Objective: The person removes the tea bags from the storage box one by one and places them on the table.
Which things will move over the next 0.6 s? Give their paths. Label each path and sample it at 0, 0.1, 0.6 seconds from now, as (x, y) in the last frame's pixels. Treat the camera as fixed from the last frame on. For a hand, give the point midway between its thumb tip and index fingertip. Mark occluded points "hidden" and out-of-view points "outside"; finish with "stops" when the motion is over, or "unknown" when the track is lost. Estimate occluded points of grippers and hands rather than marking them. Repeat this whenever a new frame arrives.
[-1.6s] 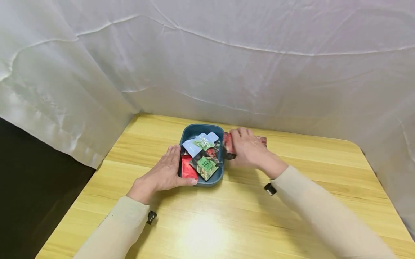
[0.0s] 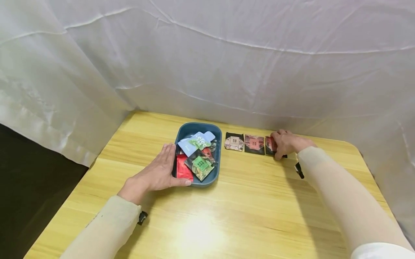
right hand: (275, 146) (275, 147) (266, 142)

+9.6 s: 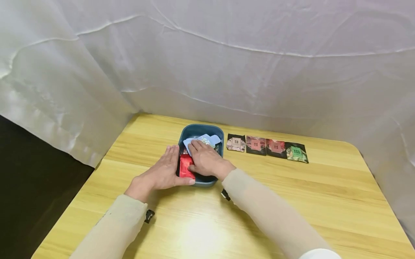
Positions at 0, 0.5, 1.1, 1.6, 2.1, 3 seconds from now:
light blue tea pouch: (202, 142) (202, 145) (199, 152) (197, 152) (196, 156) (197, 159)
right hand: (189, 156) (189, 163) (200, 156) (198, 154) (196, 158) (197, 161)

